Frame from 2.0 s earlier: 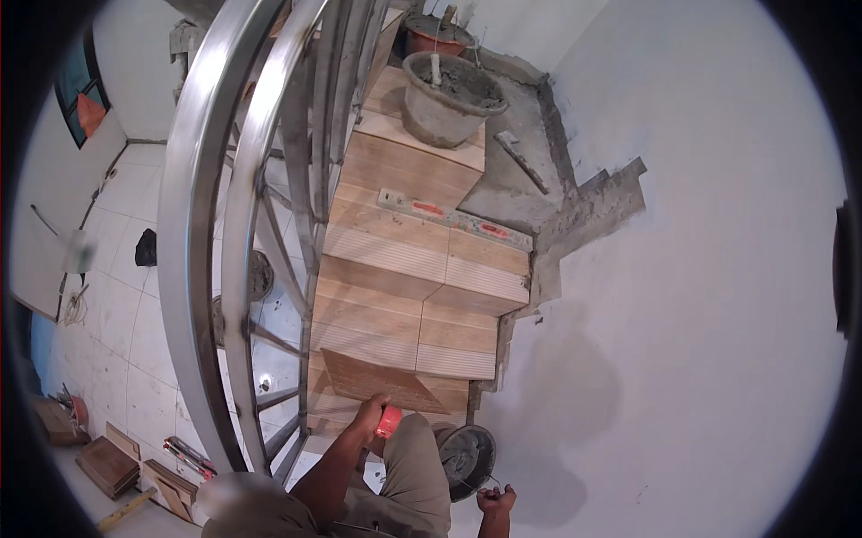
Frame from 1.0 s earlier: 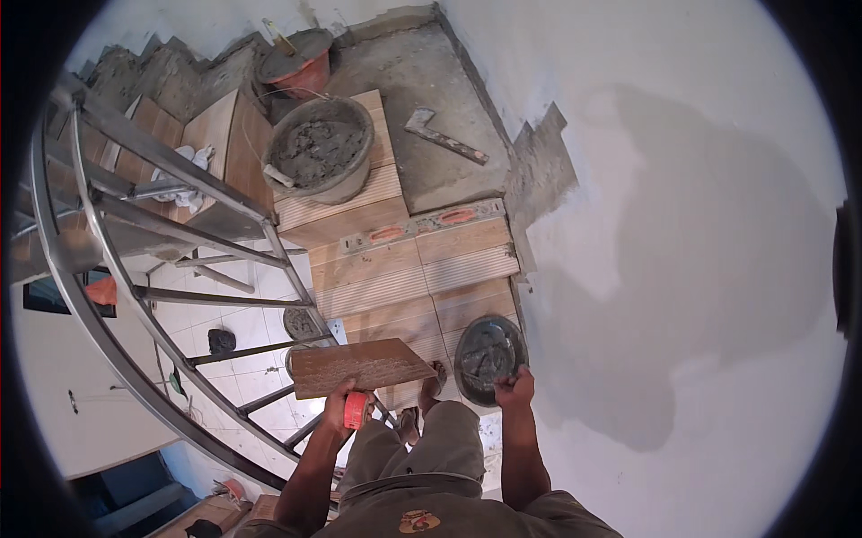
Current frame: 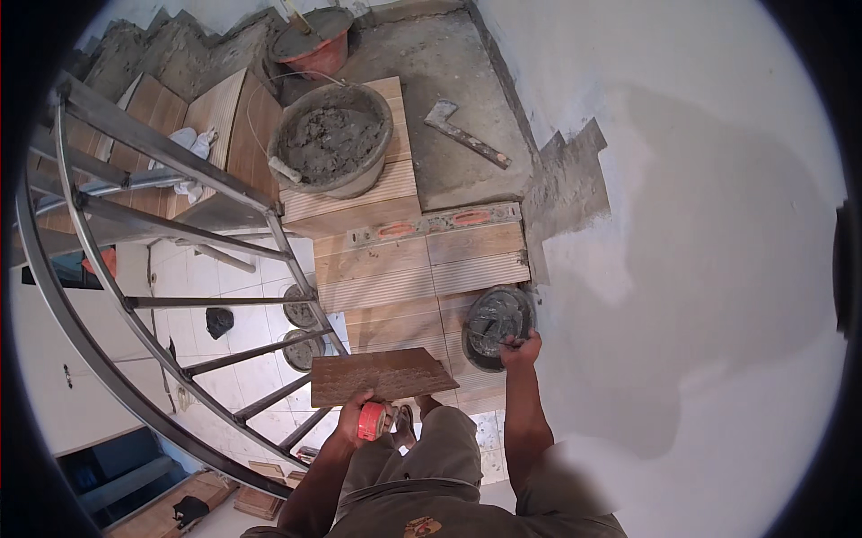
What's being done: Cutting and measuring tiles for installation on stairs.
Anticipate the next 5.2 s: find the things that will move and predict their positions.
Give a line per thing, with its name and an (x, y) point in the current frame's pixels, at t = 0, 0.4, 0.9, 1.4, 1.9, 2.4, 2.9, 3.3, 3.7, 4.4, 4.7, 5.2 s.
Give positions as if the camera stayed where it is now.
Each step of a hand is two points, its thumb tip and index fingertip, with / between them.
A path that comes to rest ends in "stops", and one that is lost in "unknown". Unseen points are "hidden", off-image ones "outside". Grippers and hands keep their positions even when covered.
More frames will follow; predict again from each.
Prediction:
wood-look ceramic tile: (379, 375) (381, 362) (381, 355) (393, 295) (460, 236) (475, 209) (477, 205) (475, 197) (473, 194) (472, 198) (468, 197) (460, 196)
red tape measure: (372, 421) (369, 408) (366, 405) (423, 339) (464, 297) (425, 290) (430, 279) (414, 285) (352, 279) (339, 275) (347, 254) (352, 264)
left hand: (367, 389)/(387, 407) (370, 376)/(387, 394) (365, 371)/(384, 387) (407, 300)/(433, 315) (464, 254)/(472, 282) (431, 259)/(422, 244) (439, 251)/(428, 224) (424, 256)/(423, 241) (357, 254)/(357, 256) (350, 260)/(343, 259) (367, 237)/(363, 232) (416, 197)/(426, 188)
right hand: (535, 329)/(525, 341) (533, 333)/(525, 343) (531, 333)/(518, 340) (476, 327)/(469, 288) (497, 237)/(486, 229) (502, 205)/(492, 201) (504, 202)/(496, 194) (497, 197)/(493, 189) (492, 194)/(493, 189) (490, 199)/(489, 193) (483, 200)/(484, 191) (481, 198)/(482, 184)

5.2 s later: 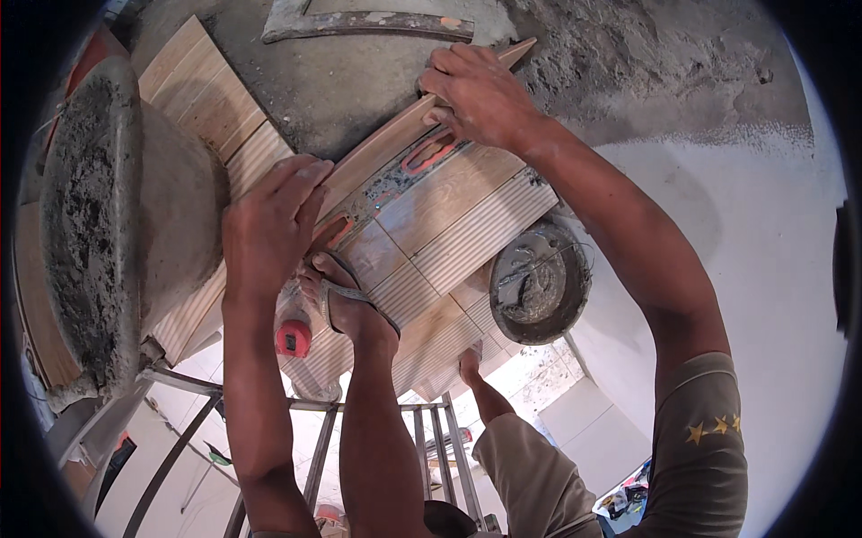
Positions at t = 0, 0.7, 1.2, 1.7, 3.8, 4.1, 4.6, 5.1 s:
wood-look ceramic tile: (401, 134) (412, 122) (416, 122) (411, 122) (395, 134) (399, 129) (401, 124) (410, 121)
left hand: (316, 190)/(325, 161) (325, 184)/(330, 157) (325, 187)/(335, 160) (329, 187)/(332, 147) (304, 199)/(308, 174) stops
right hand: (438, 116)/(427, 91) (432, 121)/(429, 92) (421, 140)/(431, 99) (420, 139)/(436, 99) (414, 129)/(418, 84) (413, 139)/(426, 91) stops

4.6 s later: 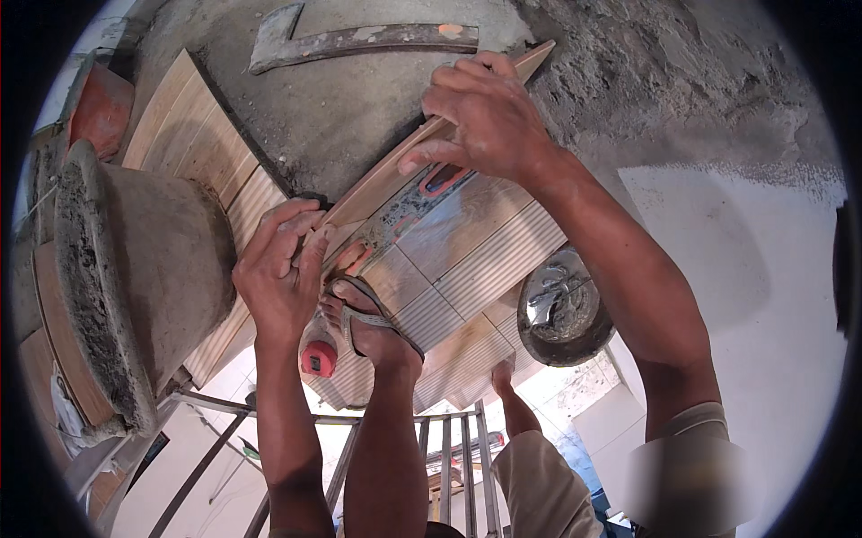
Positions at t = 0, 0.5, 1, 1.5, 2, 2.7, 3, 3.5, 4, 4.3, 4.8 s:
wood-look ceramic tile: (404, 155) (414, 151) (412, 154) (419, 146) (425, 239) (478, 387) (449, 487) (671, 507) (644, 492) (623, 477) (608, 478)
left hand: (317, 231)/(316, 216) (314, 236)/(315, 218) (315, 233)/(313, 218) (329, 227)/(324, 217) (402, 360)/(372, 305) (460, 469)/(451, 432) outside unknown
right hand: (415, 179)/(436, 115) (414, 176)/(440, 117) (412, 183)/(434, 122) (441, 149)/(447, 120) (504, 249)/(496, 230) (573, 392)/(574, 368) (595, 495)/(592, 474) (698, 518)/(704, 492) (673, 504)/(679, 481) (656, 487)/(656, 467) (650, 484)/(632, 465)

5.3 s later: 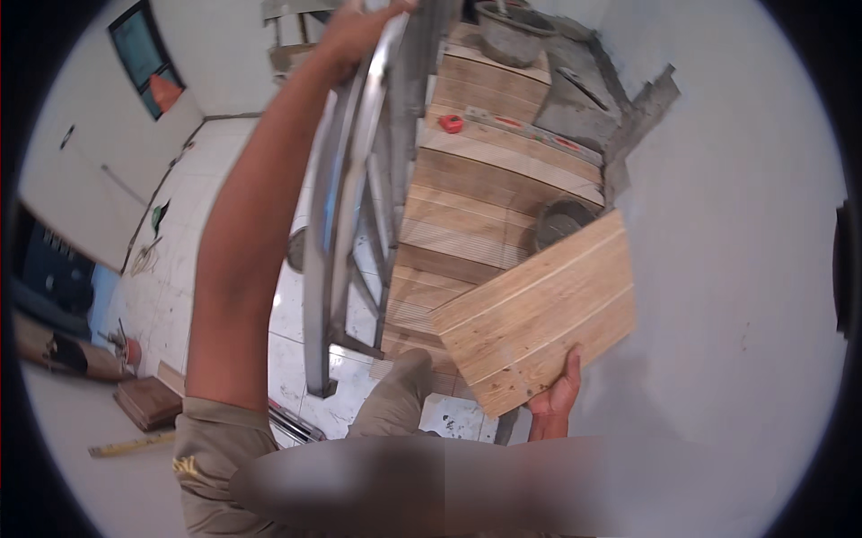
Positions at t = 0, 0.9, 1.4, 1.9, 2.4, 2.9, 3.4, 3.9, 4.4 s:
wood-look ceramic tile: (541, 316) (248, 322) (150, 342) (106, 333) (90, 304) (76, 297) (67, 298) (61, 277) (67, 256)
left hand: (404, 5)/(385, 19) (204, 362)/(230, 346) (135, 364)/(153, 346) (113, 339)/(113, 331) (87, 316)/(95, 304) (70, 308)/(78, 303) (62, 309)/(68, 305) (54, 288)/(59, 286) (63, 265)/(66, 262)
right hand: (577, 353)/(558, 335) (327, 368)/(337, 342) (292, 326)/(303, 322) (225, 245)/(227, 243) (150, 229)/(154, 230) (143, 236)/(146, 235) (86, 268)/(89, 267) (80, 260)/(83, 260) (83, 238)/(86, 237)

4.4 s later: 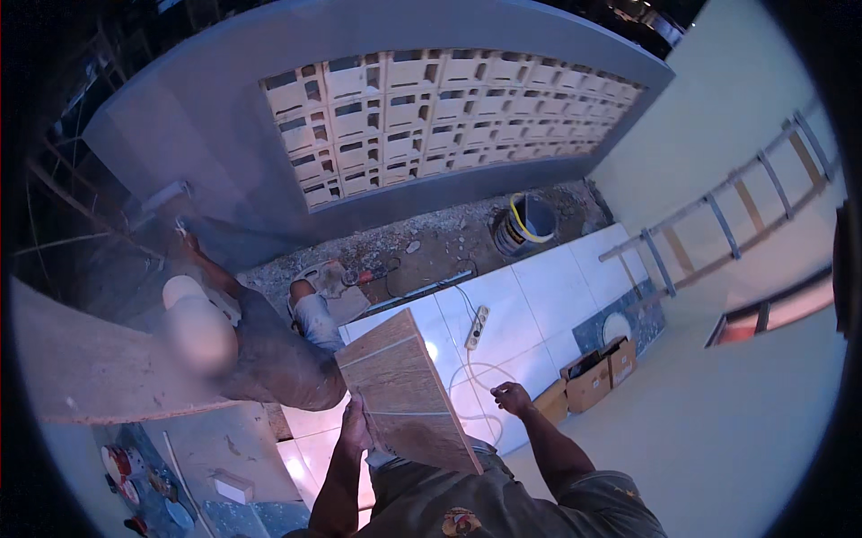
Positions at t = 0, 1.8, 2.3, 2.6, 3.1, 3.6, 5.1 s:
wood-look ceramic tile: (401, 397) (433, 302) (469, 301) (468, 297) (460, 303) (456, 311) (450, 315)
red angle grinder: (369, 274) (526, 225) (595, 218) (562, 228) (542, 232) (523, 235) (485, 218)
left hand: (354, 394)/(374, 388) (404, 329)/(400, 325) (447, 312)/(444, 313) (452, 303)/(449, 309) (443, 306)/(442, 318) (437, 315)/(431, 326) (519, 275)/(512, 269)
right hand: (490, 392)/(494, 395) (555, 236)/(544, 235) (595, 234)/(577, 223) (503, 280)/(504, 276) (505, 281)/(508, 280) (509, 267)/(500, 268) (489, 233)/(474, 224)

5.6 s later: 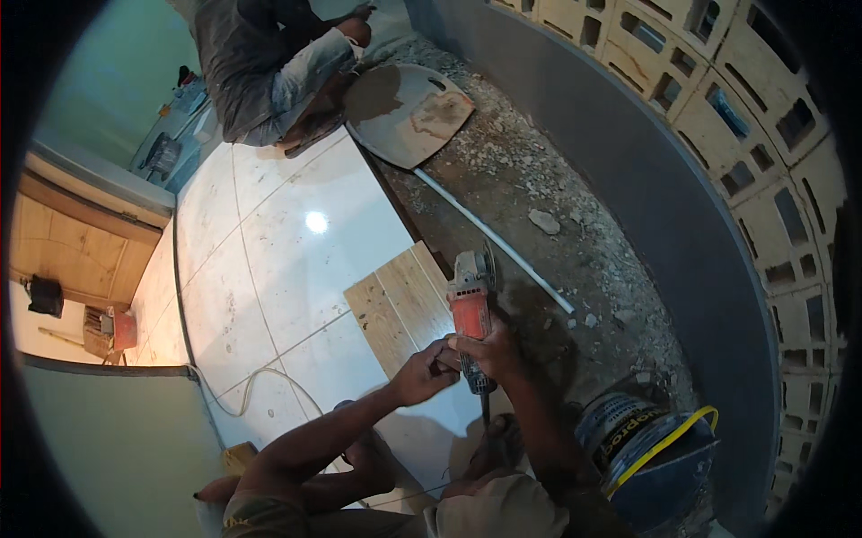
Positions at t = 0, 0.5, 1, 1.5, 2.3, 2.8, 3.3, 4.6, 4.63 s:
red angle grinder: (470, 315) (490, 286) (474, 245) (474, 246) (468, 288) (458, 293) (470, 290) (417, 268) (413, 267)
left hand: (458, 379)/(461, 347) (479, 371)/(490, 350) (482, 332)/(501, 317) (469, 328)/(450, 271) (445, 296)/(469, 287) (433, 299)/(459, 290) (442, 291)/(470, 286) (461, 387)/(423, 342) (458, 384)/(422, 337)
right hand: (456, 339)/(465, 317) (481, 304)/(482, 303) (474, 261)/(465, 270) (465, 260)/(458, 264) (458, 321)/(463, 299) (446, 326)/(447, 289) (457, 321)/(459, 294) (415, 294)/(422, 264) (412, 291)/(419, 260)

